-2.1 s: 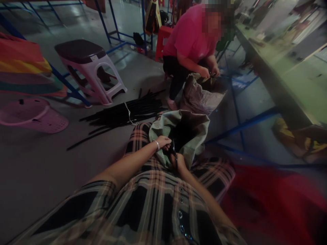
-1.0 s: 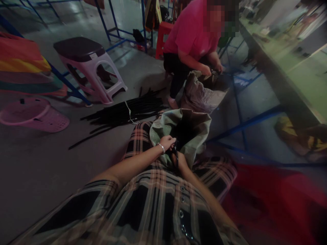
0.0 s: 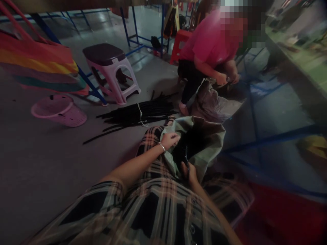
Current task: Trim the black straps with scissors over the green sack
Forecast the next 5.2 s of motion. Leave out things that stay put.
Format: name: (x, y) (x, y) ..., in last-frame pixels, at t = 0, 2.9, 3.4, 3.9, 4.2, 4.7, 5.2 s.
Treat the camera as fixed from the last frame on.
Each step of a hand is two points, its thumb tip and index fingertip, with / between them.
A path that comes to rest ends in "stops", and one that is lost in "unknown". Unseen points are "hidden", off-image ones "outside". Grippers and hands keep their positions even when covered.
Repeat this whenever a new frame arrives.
scissors: (186, 162) hidden (189, 161) (204, 165) (198, 162) (207, 162) (217, 162)
long black strap: hidden (158, 96) (140, 133) (134, 162) (136, 160) (140, 160) (148, 159)
left hand: (179, 138)/(179, 139) (160, 102)/(159, 94) (152, 135)/(155, 130) (145, 168)/(147, 166) (142, 164)/(145, 161) (142, 162)/(145, 160) (150, 163)/(151, 161)

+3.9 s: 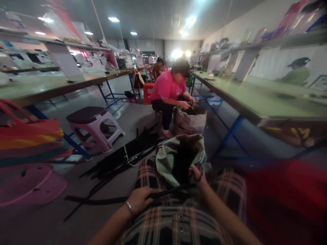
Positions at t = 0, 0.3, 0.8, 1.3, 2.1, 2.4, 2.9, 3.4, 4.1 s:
scissors: (199, 170) (195, 171) (202, 167) (208, 163) (197, 169) (196, 170) (189, 175) (189, 175) (187, 177)
long black strap: (138, 198) (139, 196) (144, 194) (150, 188) (168, 184) (173, 178) (169, 171) stops
green sack: (181, 161) (181, 161) (184, 161) (188, 161) stops
left hand: (150, 200)/(151, 197) (146, 197)/(149, 194) (146, 195)/(148, 192) (153, 191)/(154, 189) (179, 180)/(176, 182) (183, 172)/(180, 174) (177, 163)/(175, 167) (180, 169)/(178, 169) (177, 169)/(177, 169)

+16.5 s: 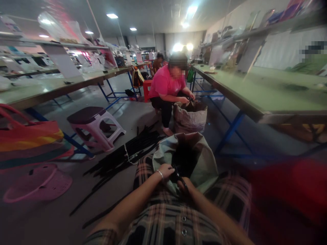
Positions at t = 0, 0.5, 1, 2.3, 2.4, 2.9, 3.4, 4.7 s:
scissors: (180, 178) (183, 180) (182, 179) (190, 172) (191, 172) (186, 164) (186, 166) (180, 174)
long black strap: (166, 174) (164, 174) (164, 174) (163, 173) (163, 173) (162, 173) (162, 166) (169, 166)
left hand: (173, 170)/(173, 172) (172, 170)/(170, 173) (171, 169)/(170, 173) (171, 168)/(170, 170) (170, 168)/(170, 170) (170, 170)/(169, 172) (169, 165)/(167, 166) (177, 164)/(176, 163)

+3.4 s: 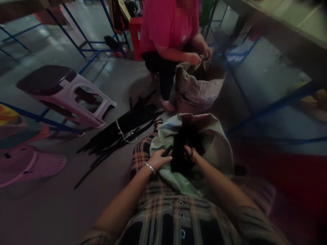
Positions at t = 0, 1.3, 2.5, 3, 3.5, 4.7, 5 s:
scissors: (190, 152) (185, 167) (184, 168) (185, 166) (187, 165) stops
long black strap: (162, 157) (171, 160) (173, 159) (173, 157) (173, 157) (171, 162) (170, 164)
left hand: (171, 157)/(169, 156) (182, 158)/(180, 156) (183, 159)/(181, 156) (184, 156)/(180, 156) (184, 156)/(179, 155) (182, 162)/(180, 162) (179, 163)/(177, 165)
right hand: (184, 146)/(184, 151) (180, 170)/(179, 175) (181, 170)/(180, 175) (182, 170)/(183, 178) (183, 169)/(183, 175) (183, 173)/(185, 178) (184, 173)/(186, 177)

